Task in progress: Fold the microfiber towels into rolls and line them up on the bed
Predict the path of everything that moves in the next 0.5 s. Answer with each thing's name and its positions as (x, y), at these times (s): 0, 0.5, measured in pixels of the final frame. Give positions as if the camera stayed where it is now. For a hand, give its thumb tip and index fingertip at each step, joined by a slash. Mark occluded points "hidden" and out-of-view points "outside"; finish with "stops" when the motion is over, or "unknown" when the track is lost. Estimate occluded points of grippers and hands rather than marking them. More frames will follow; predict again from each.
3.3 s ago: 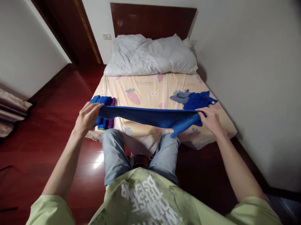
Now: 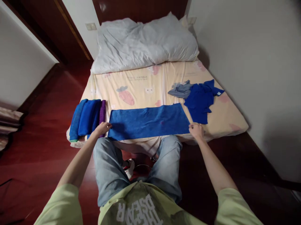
left hand: (111, 126)/(112, 127) (114, 111)/(113, 108)
right hand: (190, 127)/(188, 127) (181, 107)/(181, 104)

